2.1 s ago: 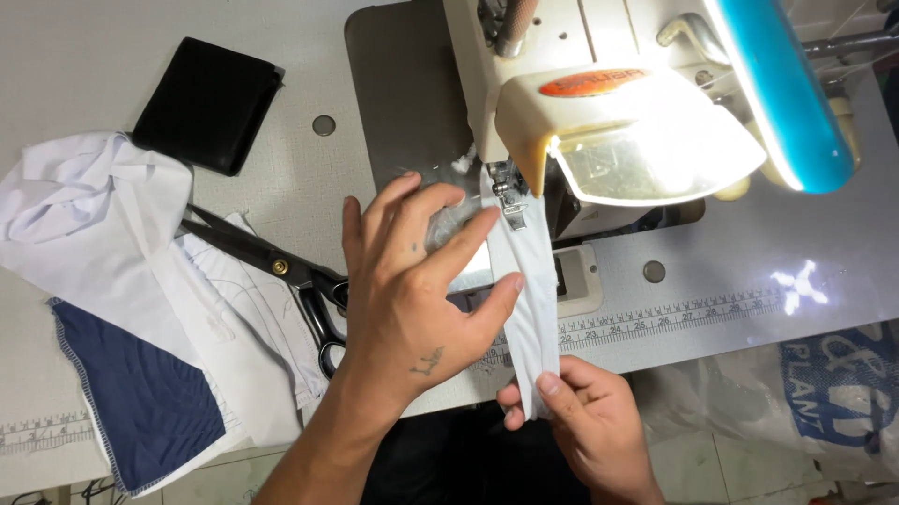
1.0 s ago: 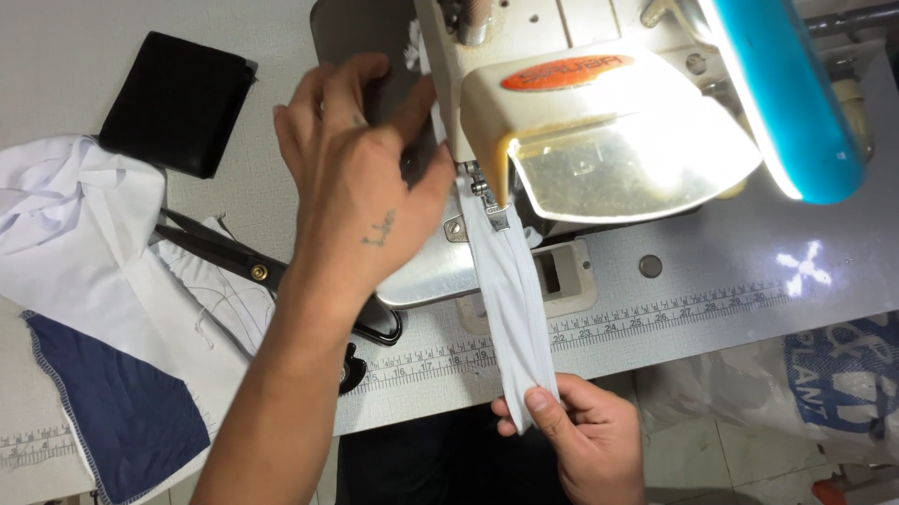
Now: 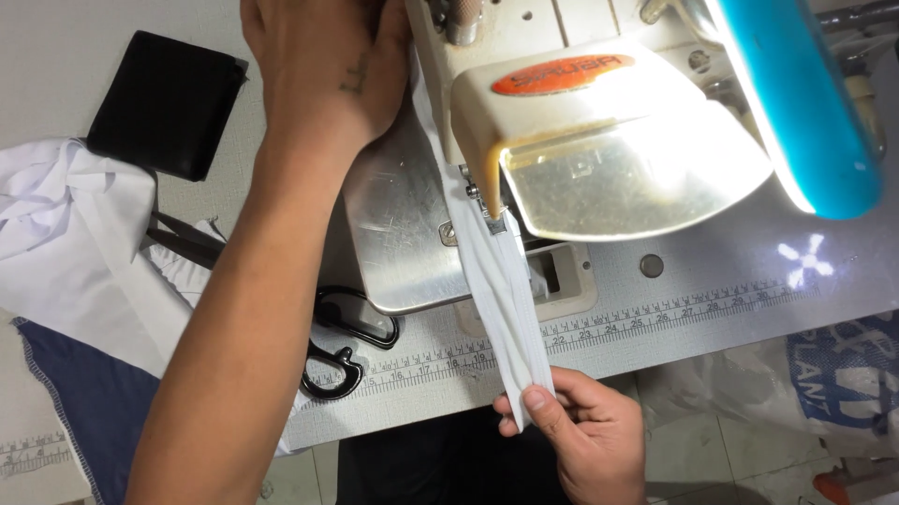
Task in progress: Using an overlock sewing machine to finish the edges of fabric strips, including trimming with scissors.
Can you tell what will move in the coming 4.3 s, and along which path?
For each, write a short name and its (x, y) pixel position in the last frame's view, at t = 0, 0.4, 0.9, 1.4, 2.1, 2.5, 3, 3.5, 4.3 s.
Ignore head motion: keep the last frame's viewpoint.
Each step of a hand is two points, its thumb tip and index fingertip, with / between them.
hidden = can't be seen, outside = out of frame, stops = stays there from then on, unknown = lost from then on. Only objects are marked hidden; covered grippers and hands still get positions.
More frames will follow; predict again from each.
white fabric strip: (487, 250) (490, 290) (493, 273) (499, 272) (485, 273) (486, 237) (401, 111) (302, 177) (274, 186)
black tailor's scissors: (218, 255) (218, 255) (218, 255) (218, 255) (218, 255) (218, 255) (218, 255) (330, 353) outside
right hand: (527, 389)/(515, 374) (523, 376)/(507, 363) (515, 381)/(514, 351) (514, 347)/(522, 318) (501, 319)/(528, 283) (515, 307)/(541, 284) (505, 327)/(513, 307) (358, 360)/(342, 335) outside

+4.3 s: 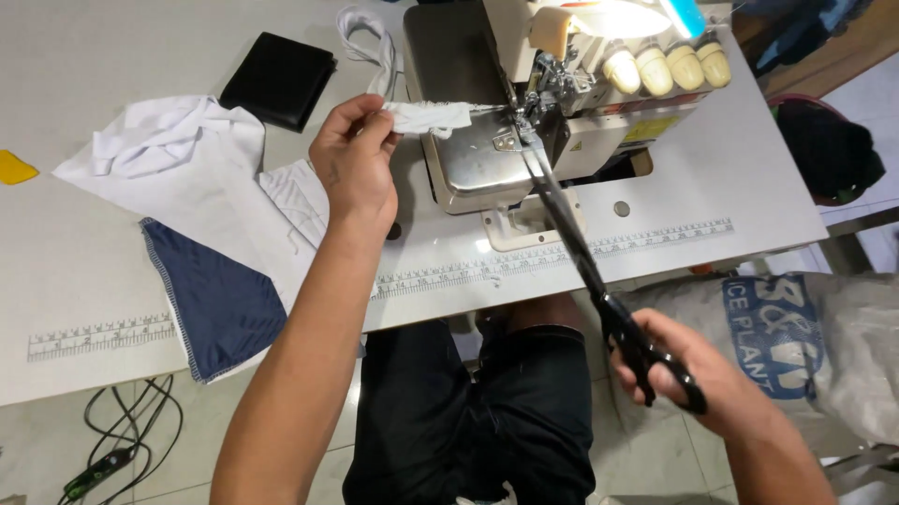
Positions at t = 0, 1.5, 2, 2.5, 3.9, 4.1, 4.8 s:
white fabric strip: (393, 105) hidden hidden (443, 348) (614, 343) (625, 336) (552, 332)
black tailor's scissors: (597, 288) (351, 198) stops
right hand: (642, 373)/(609, 356) (441, 407)/(402, 364) outside (487, 364)/(474, 354) (625, 326)/(617, 315) (631, 314)/(619, 308) (589, 221)/(597, 188)

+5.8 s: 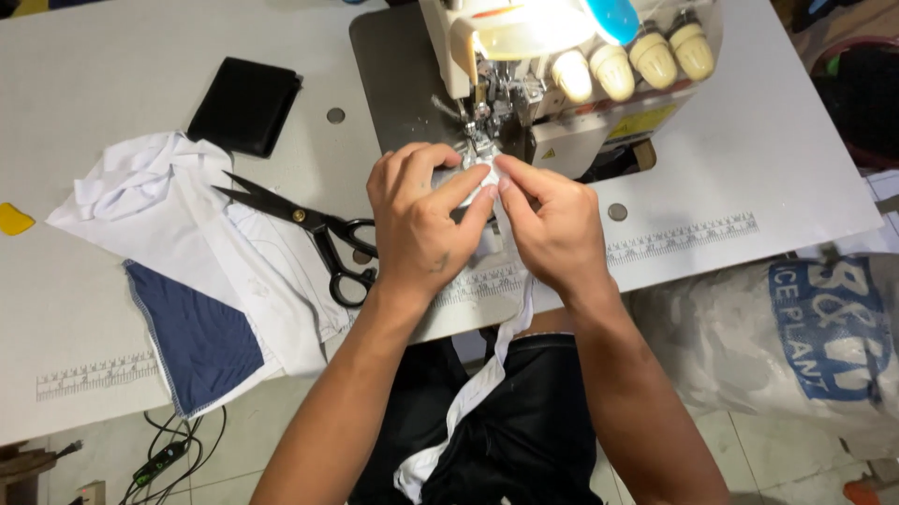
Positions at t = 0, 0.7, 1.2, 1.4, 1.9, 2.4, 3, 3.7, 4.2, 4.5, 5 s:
white fabric strip: (508, 334) (506, 318) (510, 312) (507, 313) (509, 307) (523, 295) (520, 315) (514, 301) (514, 277) (511, 266) (496, 244)
left hand: (491, 187)/(485, 173) (486, 175)/(472, 135) (487, 171)/(478, 158) (486, 168)/(476, 156) (490, 201)/(468, 163) (514, 272)/(507, 266) (518, 304)/(511, 320) (504, 253)/(494, 251) (478, 187)/(462, 152) (472, 171)/(450, 140) (449, 128)/(443, 123)
right hand: (508, 181)/(498, 155) (518, 180)/(499, 149) (512, 178)/(499, 151) (509, 171)/(498, 142) (515, 221)/(513, 193) (526, 270)/(511, 264) (527, 331)/(516, 329) (521, 311)/(506, 316) (521, 305)/(508, 309) (521, 299)/(508, 301) (509, 289)/(502, 281)

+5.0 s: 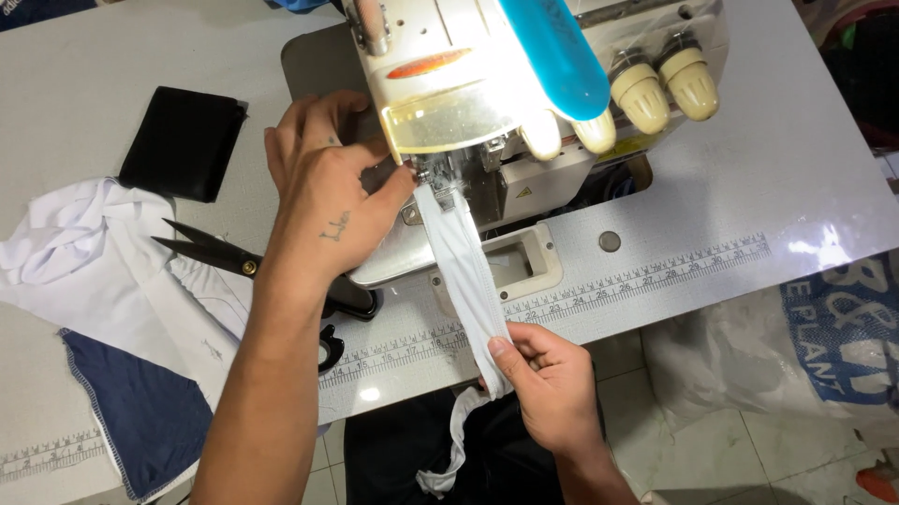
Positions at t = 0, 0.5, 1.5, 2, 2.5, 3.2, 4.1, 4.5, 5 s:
white fabric strip: (475, 297) (467, 271) (456, 251) (454, 249) (456, 243) (453, 235) (452, 231) (453, 229) (446, 223)
left hand: (410, 171)/(404, 161) (405, 138)/(399, 130) (406, 157)/(394, 128) (387, 123)/(386, 122) (369, 87)/(374, 91) (353, 22)/(356, 45) (370, 61)/(364, 80) (355, 17)/outside (374, 94)/(377, 88)
right hand: (494, 343)/(486, 330) (497, 334)/(491, 317) (488, 322)/(482, 307) (489, 319)/(483, 306) (493, 314)/(484, 304) (487, 308)/(479, 295) (480, 294)/(472, 283) (473, 274)/(468, 270) (473, 261)/(462, 267)

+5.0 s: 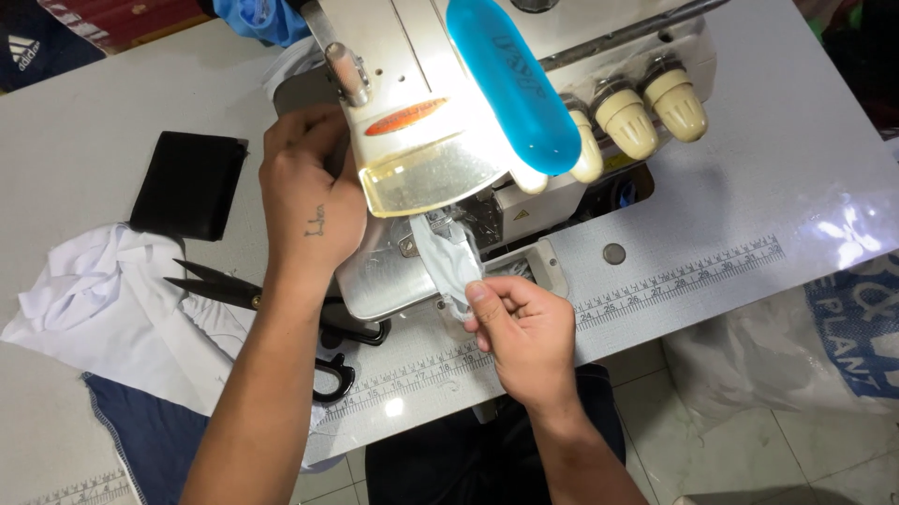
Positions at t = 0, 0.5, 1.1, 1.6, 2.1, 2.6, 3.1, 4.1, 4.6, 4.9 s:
white fabric strip: (444, 250) (440, 233) (421, 224) (413, 217) (411, 210) (356, 134) (360, 150) (369, 152) (367, 148) (367, 129)
left hand: (363, 130)/(366, 122) (369, 132)/(370, 124) (359, 133)/(360, 129) (400, 208)/(395, 205) (400, 212)/(392, 213) (429, 252)/(402, 249) (458, 279)/(451, 284) (452, 265)/(456, 259) (427, 234)/(428, 230) (421, 212)/(409, 201)
right hand: (474, 285)/(464, 290) (478, 253)/(483, 298) (489, 301)/(484, 313) (494, 283)/(490, 298) (496, 296)/(489, 308) (504, 296)/(498, 285) (505, 305)/(505, 266) (482, 279)/(473, 236) (470, 286)/(463, 245) (479, 292)/(478, 249)

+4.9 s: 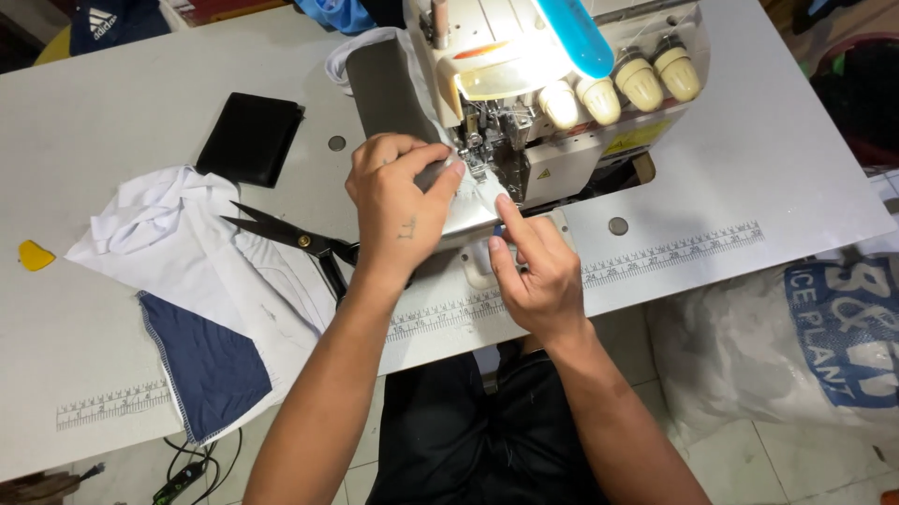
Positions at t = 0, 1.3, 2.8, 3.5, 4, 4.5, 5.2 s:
white fabric strip: (421, 91) (292, 146) (326, 258) (307, 310) (359, 470) (425, 503) (555, 397)
black tailor's scissors: (316, 245) (316, 245) (448, 390) (532, 300) (404, 292) (310, 272) (310, 272)
left hand: (455, 169)/(446, 159) (281, 244)/(263, 240) (237, 330)/(232, 307) (254, 367)/(257, 348) outside outside/(407, 493) (357, 421)/(356, 430)
right hand: (499, 239)/(502, 199) (452, 295)/(446, 281) (498, 411)/(496, 416) (583, 338)/(563, 341) (444, 357)/(445, 322) (420, 339)/(369, 330) (820, 403)/(831, 408)

